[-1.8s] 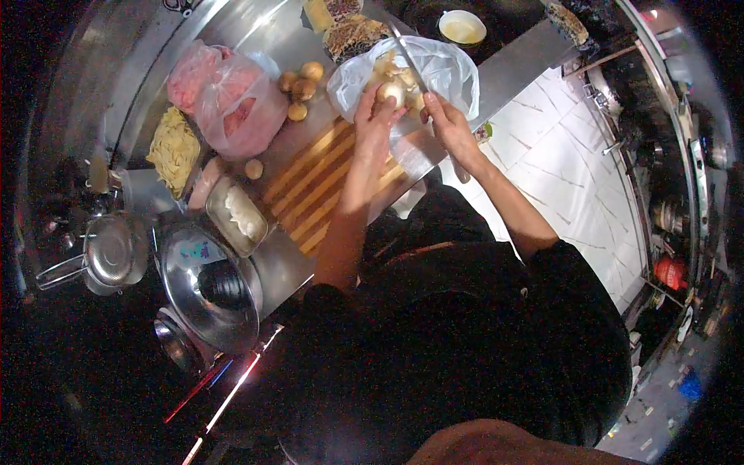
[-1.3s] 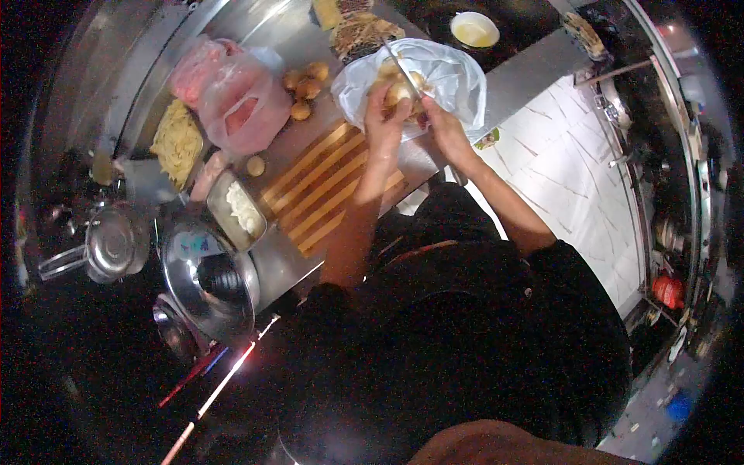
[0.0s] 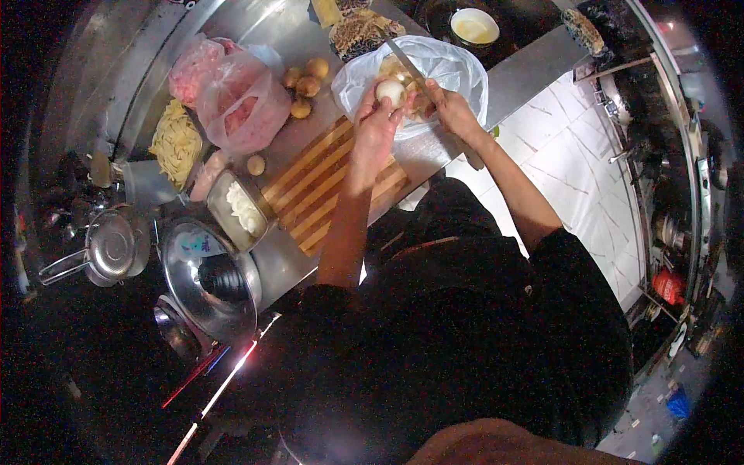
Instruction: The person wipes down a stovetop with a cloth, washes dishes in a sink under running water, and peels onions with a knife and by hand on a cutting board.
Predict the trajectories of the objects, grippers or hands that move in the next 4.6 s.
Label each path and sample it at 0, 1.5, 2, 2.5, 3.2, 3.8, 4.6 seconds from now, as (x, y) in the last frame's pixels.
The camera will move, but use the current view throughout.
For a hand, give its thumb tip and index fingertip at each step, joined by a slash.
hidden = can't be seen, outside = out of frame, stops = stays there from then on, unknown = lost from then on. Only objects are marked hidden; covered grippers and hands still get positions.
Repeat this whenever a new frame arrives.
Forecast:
long kitchen knife: (428, 91) (427, 94) (433, 99) (360, 176) (346, 168) (352, 173) (367, 142)
small onion: (389, 91) (394, 101) (352, 146) (333, 174) (331, 175) (333, 175) (341, 162)
left hand: (391, 97)/(392, 79) (395, 97)/(393, 84) (359, 149)/(349, 137) (342, 176)/(326, 167) (339, 172)/(325, 168) (342, 175)/(329, 170) (348, 169)/(334, 151)
right hand: (430, 81)/(428, 99) (433, 89)/(426, 89) (430, 116)/(434, 97) (373, 189)/(378, 183) (362, 191)/(360, 174) (361, 191)/(360, 176) (358, 166)/(360, 150)

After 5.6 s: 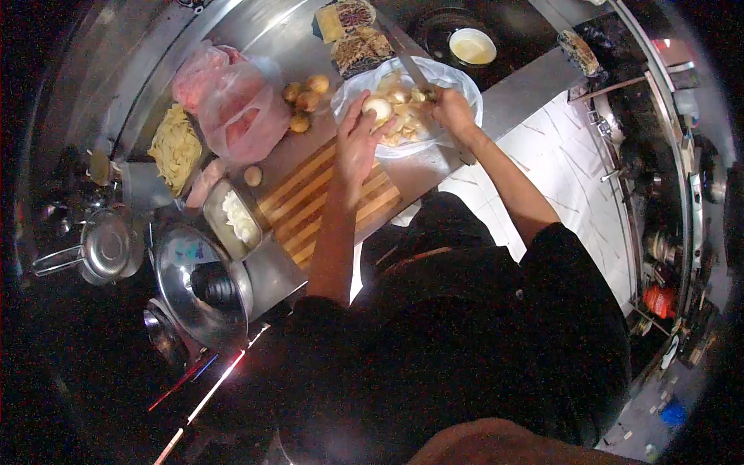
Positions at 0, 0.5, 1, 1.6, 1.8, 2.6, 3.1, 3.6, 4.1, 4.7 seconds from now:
long kitchen knife: (425, 86) (428, 91) (391, 114) (405, 104) (423, 97) (411, 108) (401, 107) (408, 104) (423, 99) (414, 104)
small onion: (377, 110) (375, 105) (377, 114) (392, 116) (382, 116) (382, 104) (381, 108) (382, 109) (361, 105) (266, 169)
left hand: (371, 112)/(372, 96) (367, 106)/(372, 92) (377, 112)/(378, 92) (387, 114)/(389, 99) (379, 117)/(381, 101) (389, 109)/(378, 91) (396, 110)/(376, 98) (387, 113)/(374, 97) (346, 110)/(366, 99) (270, 165)/(259, 167)
right hand: (422, 106)/(425, 93) (418, 104)/(416, 78) (401, 126)/(398, 98) (414, 103)/(407, 99) (428, 95)/(419, 99) (421, 98)/(414, 131) (407, 107)/(400, 109) (416, 97)/(407, 114) (424, 92)/(429, 97) (412, 108)/(419, 101)

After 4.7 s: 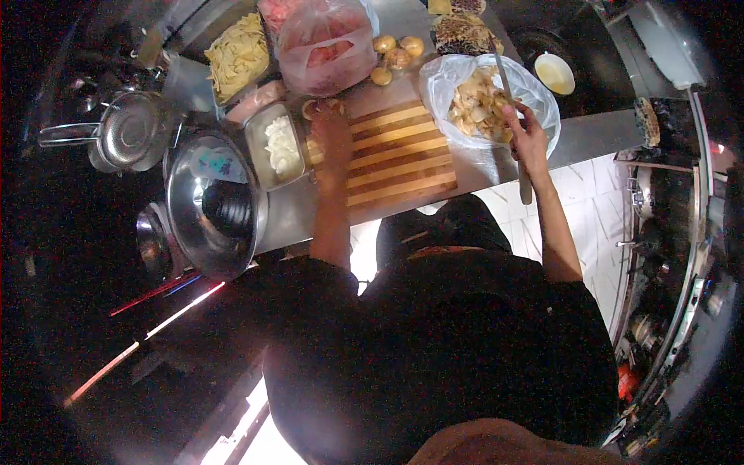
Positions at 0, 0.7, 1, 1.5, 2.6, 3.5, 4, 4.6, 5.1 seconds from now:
long kitchen knife: (510, 107) (468, 151) (434, 165) (422, 175) (413, 164) (427, 153) (416, 146) (513, 103) (433, 160)
small onion: (381, 77) (394, 121) (398, 150) (395, 154) (394, 154) (385, 161) (394, 167) (399, 141) (388, 151)
left hand: (340, 106)/(327, 104) (400, 124)/(389, 104) (406, 159)/(396, 143) (402, 161)/(390, 146) (403, 161)/(387, 148) (386, 175)/(382, 155) (399, 179)/(389, 157) (404, 153)/(393, 130) (394, 157)/(387, 141)
right hand: (510, 110)/(514, 107) (470, 164)/(473, 147) (439, 184)/(447, 170) (428, 192)/(436, 185) (414, 183)/(420, 171) (422, 166)/(432, 155) (398, 160)/(407, 156) (508, 111)/(515, 102) (439, 177)/(443, 164)

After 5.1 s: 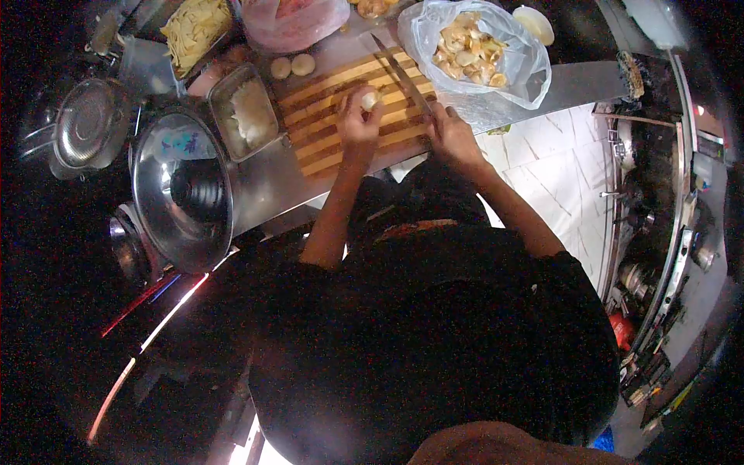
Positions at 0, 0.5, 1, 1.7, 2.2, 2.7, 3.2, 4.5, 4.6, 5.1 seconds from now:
long kitchen knife: (423, 105) (401, 122) (385, 105) (437, 96) (518, 63) (514, 52) (517, 44) (503, 48) (504, 47) (514, 47)
small onion: (371, 100) (369, 105) (368, 105) (373, 100) (477, 47) (487, 47) (488, 43) (478, 48) (480, 50) (490, 45)
left hand: (379, 104)/(370, 87) (379, 111)/(363, 97) (378, 112)/(363, 97) (379, 94)/(374, 84) (477, 49)/(476, 33) (498, 47)/(495, 32) (487, 44)/(484, 28) (486, 42)/(486, 32) (486, 42)/(485, 32) (493, 39)/(494, 32)
right hand: (431, 122)/(434, 108) (407, 132)/(411, 122) (395, 127)/(399, 114) (442, 116)/(440, 86) (508, 81)/(519, 51) (513, 65)/(524, 42) (532, 42)/(511, 48) (510, 58)/(511, 43) (512, 55)/(510, 45) (529, 43)/(508, 56)

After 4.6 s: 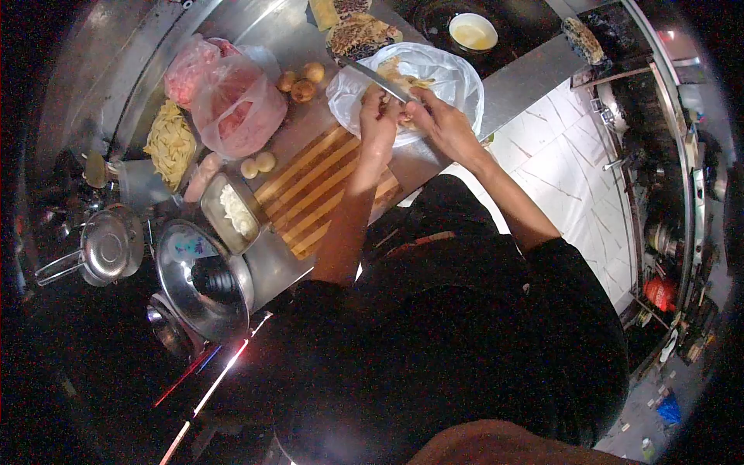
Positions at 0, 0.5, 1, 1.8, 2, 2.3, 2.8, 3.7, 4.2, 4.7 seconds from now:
long kitchen knife: (408, 100) (417, 96) (419, 102) (413, 94) (414, 92) (412, 88) (411, 89) (431, 78) (441, 69) (442, 66)
small onion: (394, 107) (398, 101) (399, 107) (397, 100) (394, 96) (398, 95) (393, 97) (398, 97) (392, 101) (344, 156)
left hand: (395, 97)/(394, 86) (397, 95)/(399, 84) (397, 91)/(401, 86) (391, 88)/(394, 78) (403, 94)/(394, 78) (402, 99)/(392, 79) (390, 95)/(391, 83) (404, 98)/(395, 82) (390, 100)/(389, 84) (349, 156)/(347, 142)
right hand: (413, 108)/(417, 92) (425, 87)/(417, 105) (420, 92)/(413, 99) (413, 93)/(406, 89) (415, 91)/(408, 88) (417, 84)/(411, 87) (416, 85)/(409, 88) (408, 99)/(416, 94) (422, 81)/(422, 76) (433, 75)/(435, 64)

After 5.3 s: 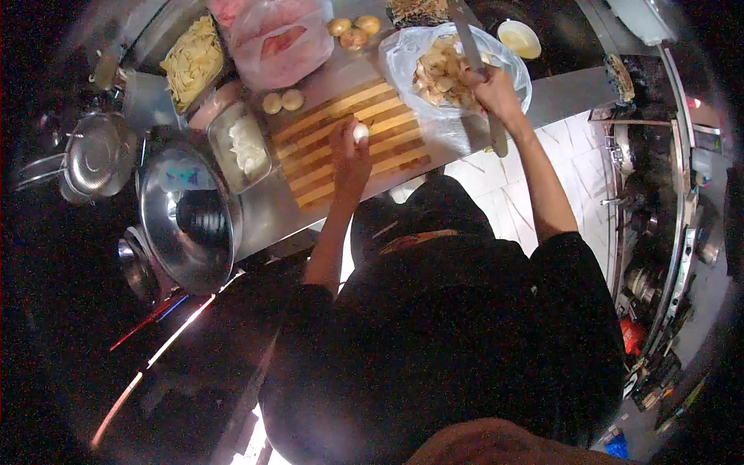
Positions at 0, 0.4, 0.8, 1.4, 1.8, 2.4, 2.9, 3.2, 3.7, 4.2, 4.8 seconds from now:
long kitchen knife: (477, 67) (476, 66) (389, 135) (381, 142) (380, 142) (385, 142) (413, 124) (402, 126) (386, 147) stops
small onion: (359, 133) (360, 134) (357, 136) (358, 137) (359, 139) (319, 131) (315, 80) stops
left hand: (365, 136)/(357, 121) (367, 139)/(355, 127) (367, 141)/(353, 128) (366, 142)/(351, 137) (367, 144)/(353, 138) (330, 132)/(315, 120) (327, 100)/(321, 86) (349, 126)/(350, 116) (423, 48)/(425, 42) (582, 46)/(583, 36) (534, 35)/(529, 29)
right hand: (470, 73)/(471, 70) (468, 70)/(475, 58) (395, 152)/(398, 139) (381, 153)/(387, 147) (381, 158)/(385, 147) (391, 158)/(395, 149) (417, 152)/(424, 143) (411, 147)/(415, 125) (476, 117)/(481, 112) (587, 39)/(568, 41) (551, 43)/(552, 38)

